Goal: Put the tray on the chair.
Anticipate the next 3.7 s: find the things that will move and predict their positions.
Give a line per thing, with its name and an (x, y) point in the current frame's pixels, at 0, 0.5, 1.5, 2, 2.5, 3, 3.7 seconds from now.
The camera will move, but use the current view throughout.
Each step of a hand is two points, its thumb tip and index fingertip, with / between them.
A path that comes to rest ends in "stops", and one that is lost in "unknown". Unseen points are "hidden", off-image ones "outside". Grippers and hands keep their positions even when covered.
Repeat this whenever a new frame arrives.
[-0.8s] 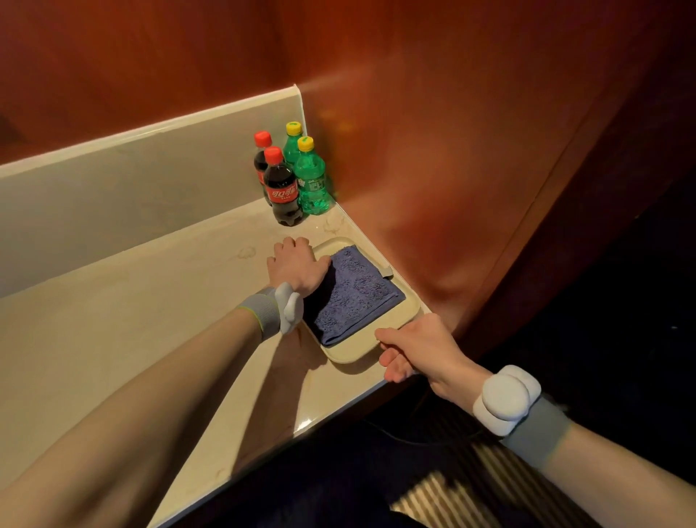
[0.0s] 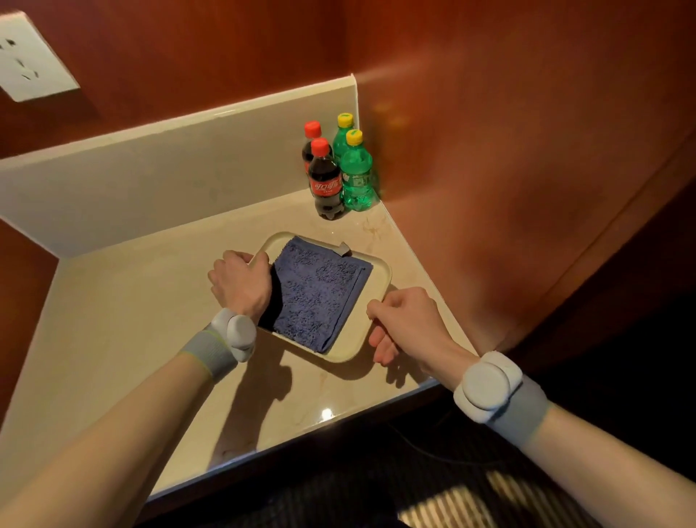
cream tray with folded blue towel: (318, 295) (296, 317) outside outside outside outside outside
left hand: (257, 257)/(253, 266) (223, 283)/(219, 291) outside outside outside outside outside
right hand: (371, 311)/(374, 327) (359, 329)/(365, 344) outside outside outside outside outside

